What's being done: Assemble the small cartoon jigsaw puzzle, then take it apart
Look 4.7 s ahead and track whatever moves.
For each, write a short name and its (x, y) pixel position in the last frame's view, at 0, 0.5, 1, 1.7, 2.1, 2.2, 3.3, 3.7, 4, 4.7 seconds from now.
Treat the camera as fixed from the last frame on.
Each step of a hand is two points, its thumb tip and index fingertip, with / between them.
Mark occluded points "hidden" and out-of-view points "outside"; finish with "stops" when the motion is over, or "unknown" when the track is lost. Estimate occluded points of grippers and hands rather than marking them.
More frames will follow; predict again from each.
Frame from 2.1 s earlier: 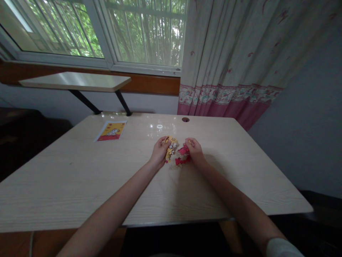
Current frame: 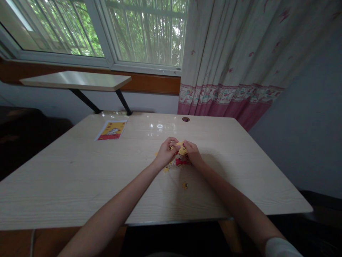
left hand: (182, 147)/(178, 143) (178, 142)/(174, 141) (179, 144)/(176, 139) (178, 143)/(175, 139) (179, 146)/(176, 139) (178, 146)/(176, 141) (174, 143)/(172, 138) (177, 144)/(174, 139) (177, 143)/(174, 140) (175, 146)/(174, 145)
right hand: (184, 141)/(183, 149) (179, 146)/(180, 144) (182, 142)/(181, 143) (181, 143)/(181, 143) (181, 144)/(183, 142) (180, 145)/(183, 144) (182, 144)/(181, 146) (180, 145)/(178, 148) (180, 146)/(180, 148) (183, 148)/(183, 148)

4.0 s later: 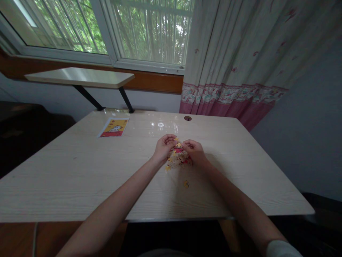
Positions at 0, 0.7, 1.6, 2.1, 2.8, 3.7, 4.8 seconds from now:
left hand: (179, 142)/(175, 138) (177, 145)/(176, 144) (175, 151)/(174, 150) (174, 155)/(175, 152) (175, 146)/(176, 146) (170, 158)/(173, 155) (174, 149)/(176, 143)
right hand: (181, 144)/(181, 147) (184, 147)/(184, 146) (184, 154)/(183, 150) (180, 155)/(180, 151) (181, 150)/(184, 151) (181, 160)/(180, 154) (189, 160)/(187, 148)

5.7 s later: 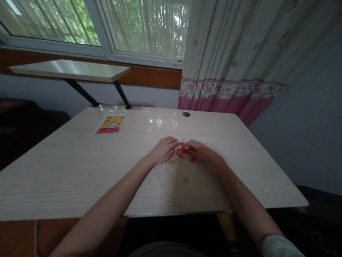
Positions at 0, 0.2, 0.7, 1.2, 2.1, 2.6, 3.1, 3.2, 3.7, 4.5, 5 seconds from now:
left hand: (174, 149)/(181, 145) (178, 151)/(178, 149) (181, 157)/(184, 151) (181, 149)/(181, 148) (164, 151)/(167, 141) (167, 147)/(171, 148) (169, 149)/(171, 145) (171, 150)/(173, 146) (183, 162)/(182, 157) (177, 147)/(179, 148) (177, 148)/(176, 149)
right hand: (186, 149)/(182, 149) (188, 149)/(184, 148) (186, 153)/(183, 146) (185, 148)/(182, 146) (186, 147)/(184, 138) (192, 145)/(189, 144) (193, 155)/(192, 154) (191, 152)/(190, 152) (189, 158)/(185, 156) (186, 149)/(187, 148) (184, 149)/(184, 147)

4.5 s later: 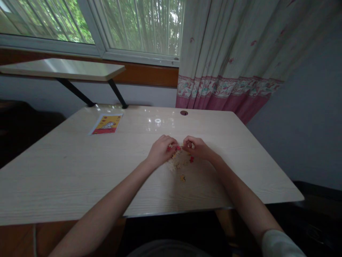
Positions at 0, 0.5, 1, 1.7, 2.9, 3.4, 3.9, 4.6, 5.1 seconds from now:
yellow and red jigsaw puzzle pieces: (180, 155) (179, 155) (176, 154) (172, 153) (169, 151) (170, 151) (173, 152) (160, 154) (105, 154)
left hand: (175, 146)/(176, 147) (175, 147)/(173, 148) (167, 144)/(169, 141) (173, 149)/(173, 149) (165, 144)/(166, 146) (166, 141)/(167, 143) (161, 139)/(161, 132) (157, 159)/(159, 146) (103, 157)/(108, 147)
right hand: (183, 148)/(185, 147) (181, 147)/(181, 146) (183, 151)/(182, 149) (175, 153)/(176, 152) (174, 155)/(175, 152) (176, 151)/(176, 152) (184, 186)/(188, 148) (155, 165)/(159, 143) (100, 160)/(107, 144)

